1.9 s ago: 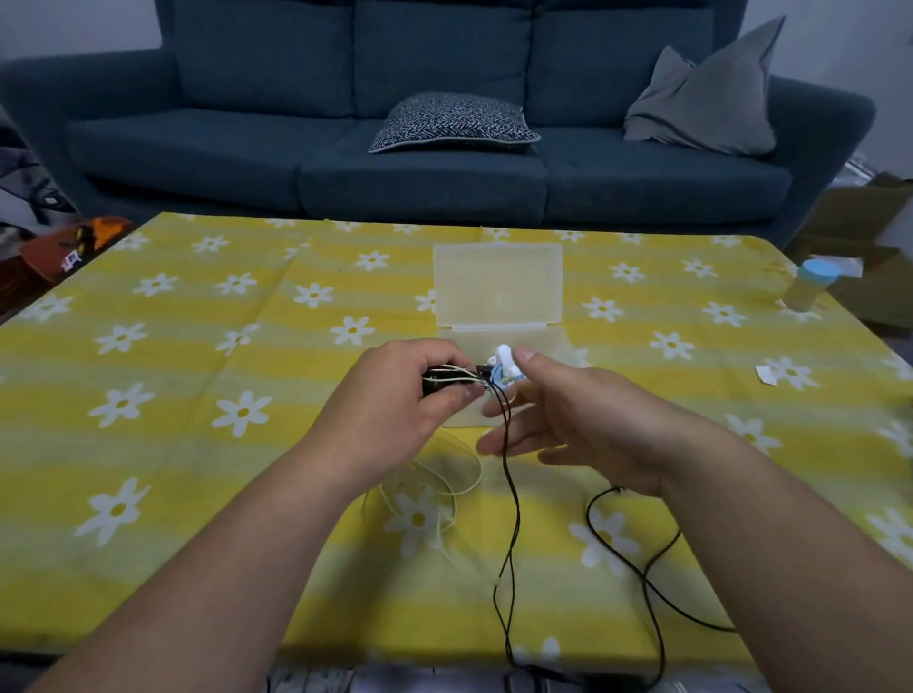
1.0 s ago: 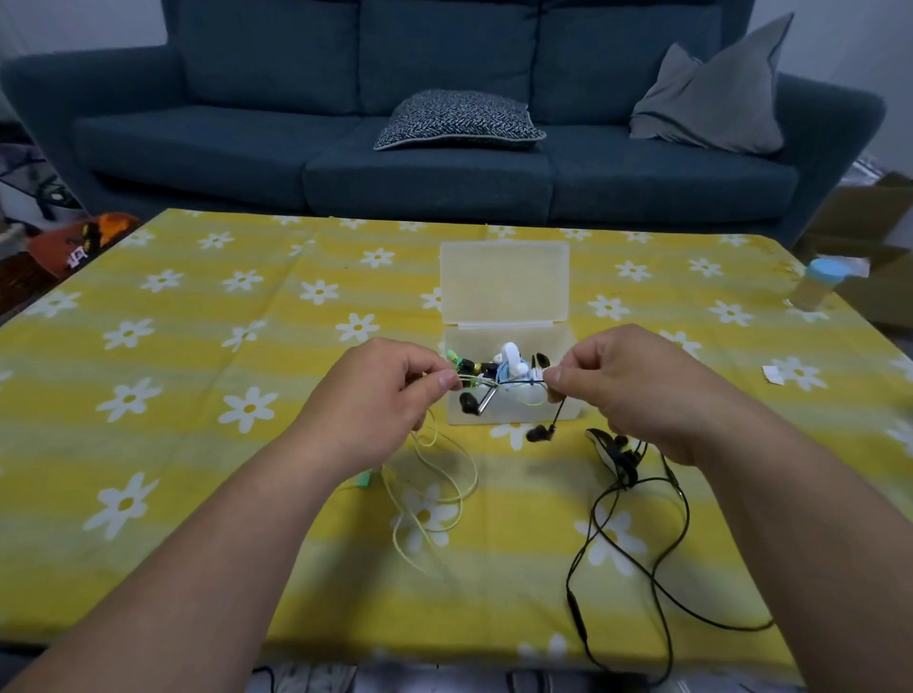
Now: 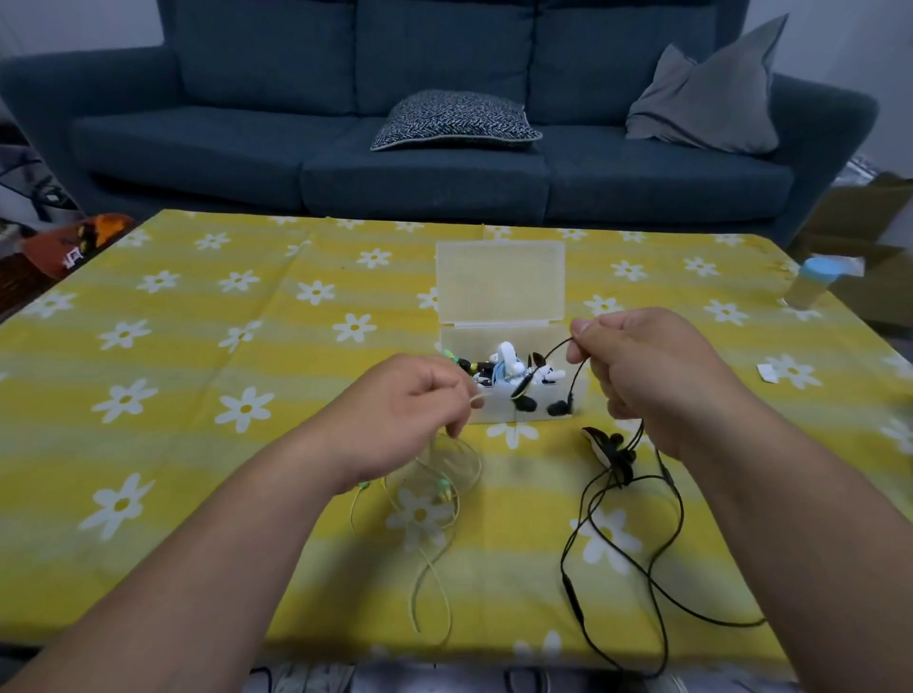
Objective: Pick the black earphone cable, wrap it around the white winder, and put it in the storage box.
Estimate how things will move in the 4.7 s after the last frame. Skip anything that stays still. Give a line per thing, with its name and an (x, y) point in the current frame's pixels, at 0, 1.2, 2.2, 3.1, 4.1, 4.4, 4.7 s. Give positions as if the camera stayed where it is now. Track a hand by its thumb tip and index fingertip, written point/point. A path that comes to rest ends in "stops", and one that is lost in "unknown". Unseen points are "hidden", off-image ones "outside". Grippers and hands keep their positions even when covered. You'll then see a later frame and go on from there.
black earphone cable: (616, 486) (640, 495) (670, 491) (603, 468) (593, 509) (623, 500) (629, 496)
green earphone cable: (432, 507) (294, 472) stops
white cable winder: hidden hidden (733, 452) (583, 409) (547, 353) (566, 355) (529, 356)
left hand: (460, 407)/(453, 441) (503, 407)/(498, 329) (584, 438)/(549, 450) (566, 383)/(573, 391) (527, 361)/(536, 356) (547, 384)/(579, 342) (567, 367)/(560, 361)
right hand: (572, 321)/(568, 363) (568, 382)/(563, 421) (747, 436)/(762, 456) (565, 429)/(573, 383) (543, 381)/(549, 395) (557, 387)/(586, 418) (551, 405)/(551, 408)

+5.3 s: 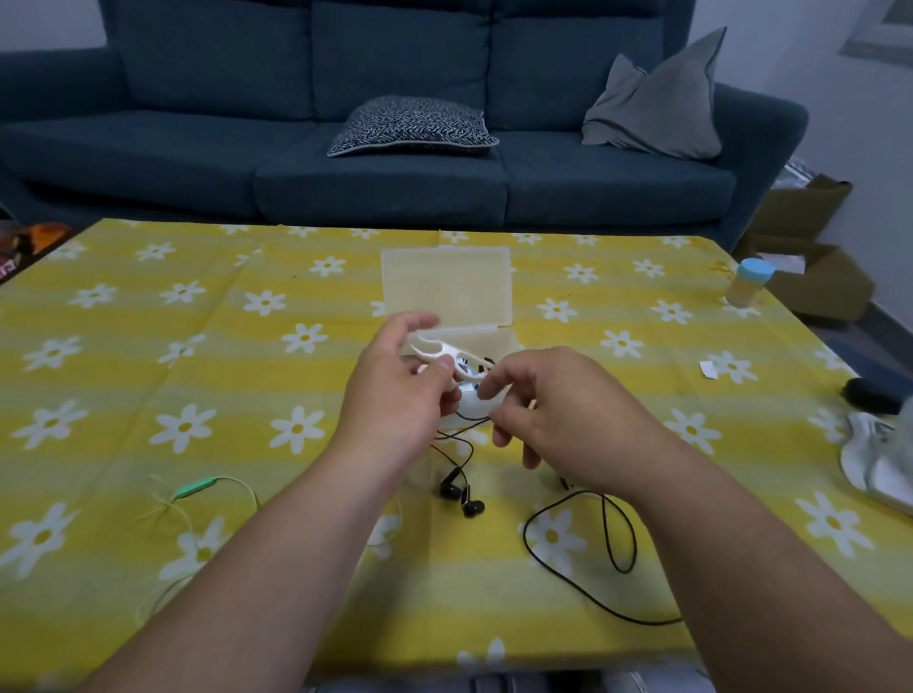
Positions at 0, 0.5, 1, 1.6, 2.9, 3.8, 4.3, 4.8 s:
black earphone cable: (549, 503) (558, 499) (578, 489) (589, 483) (551, 498) (534, 445) stops
white cable winder: (449, 360) (473, 369) (496, 411) (481, 445) (468, 430) (505, 383) (523, 365) (519, 373)
left hand: (444, 355)/(442, 318) (492, 376)/(482, 336) (495, 420)/(516, 363) (467, 456)/(521, 407) (457, 437)/(512, 380) (496, 386)/(508, 325) (508, 385)/(514, 366) (492, 382)/(512, 384)
right hand: (497, 403)/(477, 403) (500, 377)/(500, 387) (544, 333)/(537, 326) (637, 275)/(636, 257) (506, 409)/(519, 441) (533, 353)/(514, 362) (550, 338)/(545, 352) (538, 347)/(534, 360)

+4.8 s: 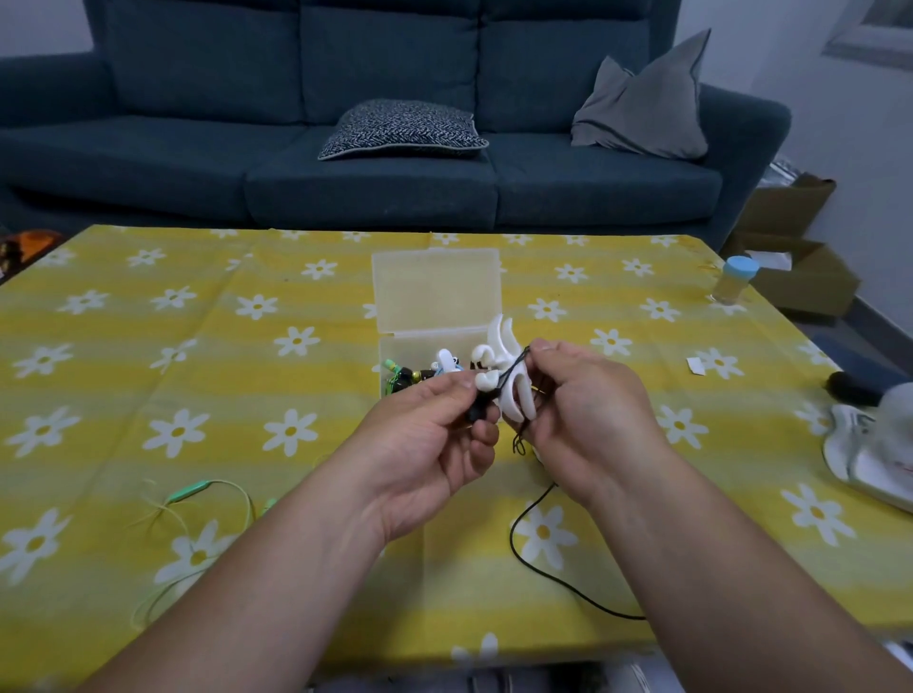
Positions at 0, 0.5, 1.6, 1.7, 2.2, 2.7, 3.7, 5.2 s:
black earphone cable: (519, 443) (527, 455) (555, 483) (553, 484) (531, 465) (527, 472) (581, 477) (555, 482)
white cable winder: (506, 372) (497, 383) (516, 410) (512, 398) (457, 359) (444, 359) (512, 417) (511, 398)
left hand: (481, 381)/(500, 382) (478, 354)/(475, 360) (503, 409)/(510, 390) (495, 394)/(503, 377) (439, 343)/(445, 336) (430, 342)/(433, 335) (506, 418)/(510, 396) (501, 399)/(498, 378)
right hand: (525, 346)/(521, 359) (528, 356)/(516, 366) (527, 337)/(537, 378) (520, 342)/(524, 381) (476, 379)/(475, 424) (465, 410)/(450, 447) (537, 327)/(533, 357) (512, 357)/(519, 398)

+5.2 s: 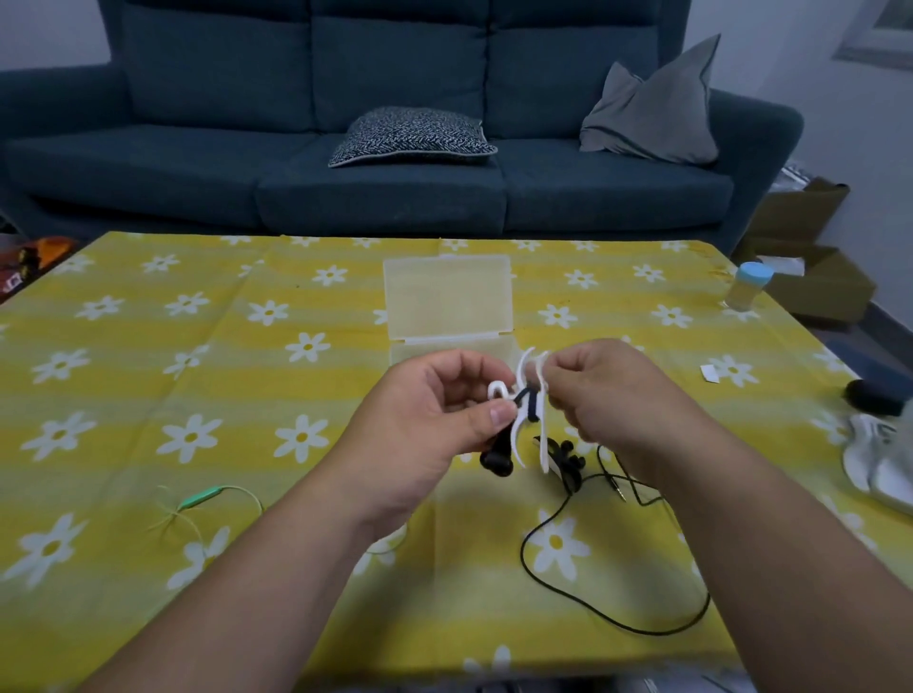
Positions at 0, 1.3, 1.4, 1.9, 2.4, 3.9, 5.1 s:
black earphone cable: (571, 493) (455, 379) (457, 374) (525, 407) (489, 390) (510, 391) (516, 414)
white cable winder: (526, 407) (406, 341) (421, 353) (510, 419) (487, 373) (506, 393) (510, 422)
left hand: (516, 408)/(513, 387) (408, 343)/(409, 336) (418, 355)/(422, 347) (500, 420)/(506, 401) (470, 376)/(471, 358) (490, 396)/(496, 377) (496, 426)/(506, 404)
right hand: (525, 365)/(532, 406) (487, 389)/(492, 426) (494, 368)/(493, 410) (536, 324)/(532, 365) (500, 380)/(504, 422) (519, 349)/(514, 383) (534, 338)/(536, 375)

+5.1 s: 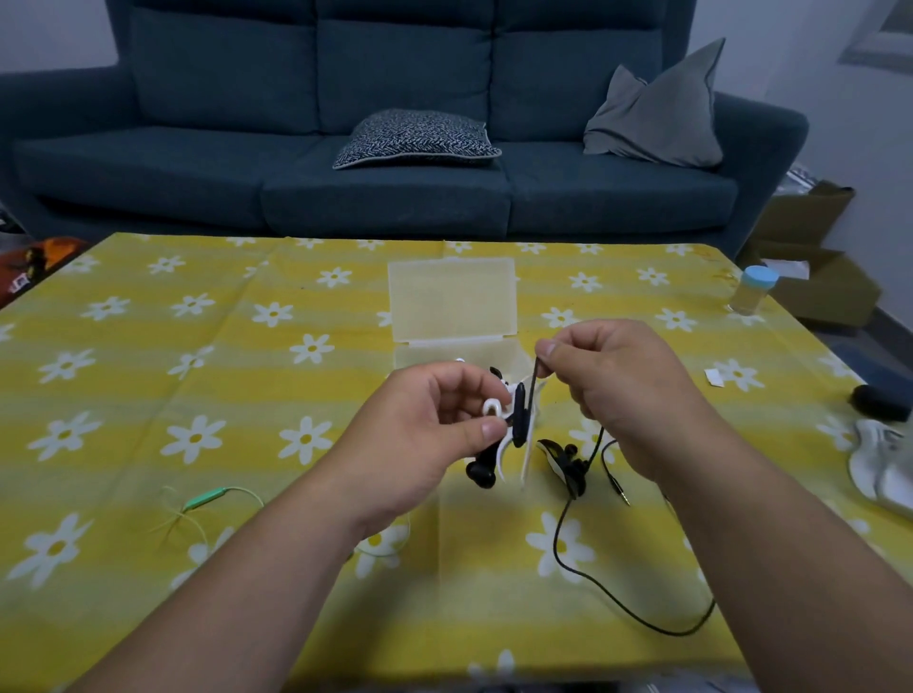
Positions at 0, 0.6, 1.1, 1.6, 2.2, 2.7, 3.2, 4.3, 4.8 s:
black earphone cable: (521, 417) (456, 382) (505, 417) (516, 422) (506, 396) (453, 375) (510, 421) (466, 387) (508, 424)
white cable winder: (515, 426) (445, 368) (497, 420) (509, 428) (501, 398) (446, 371) (502, 425) (463, 389) (499, 428)
left hand: (500, 429)/(511, 407) (435, 369)/(435, 353) (484, 424)/(491, 407) (495, 432)/(506, 413) (485, 402)/(490, 381) (434, 373)/(434, 355) (489, 428)/(498, 410) (449, 389)/(452, 374) (488, 430)/(495, 412)
right hand: (539, 342)/(541, 379) (482, 427)/(473, 467) (527, 346)/(532, 389) (519, 342)/(525, 382) (495, 398)/(507, 417) (481, 392)/(481, 440) (532, 338)/(534, 382) (487, 383)/(486, 426) (509, 352)/(523, 381)

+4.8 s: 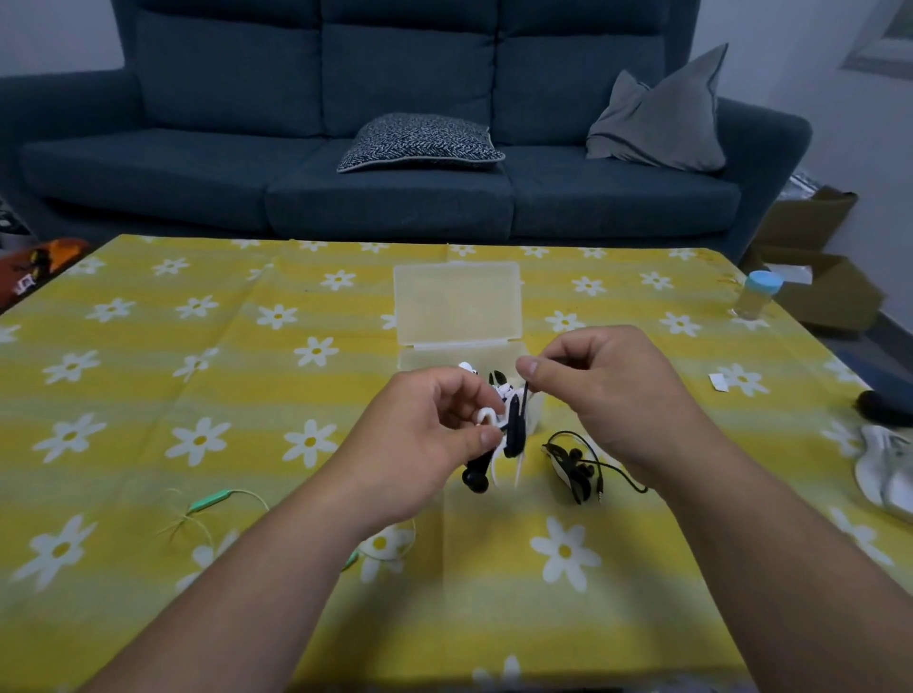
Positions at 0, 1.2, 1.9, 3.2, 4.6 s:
black earphone cable: (515, 429) (455, 374) (522, 425) (477, 369) (527, 411)
white cable winder: (506, 433) (450, 375) (515, 429) (472, 376) (521, 421)
left hand: (495, 434)/(502, 417) (438, 377)/(438, 361) (499, 433)/(509, 410) (457, 375)/(461, 358) (505, 421)/(513, 399)
right hand: (517, 357)/(530, 386) (488, 383)/(479, 425) (530, 345)/(541, 387) (494, 400)/(481, 449) (528, 350)/(530, 394)

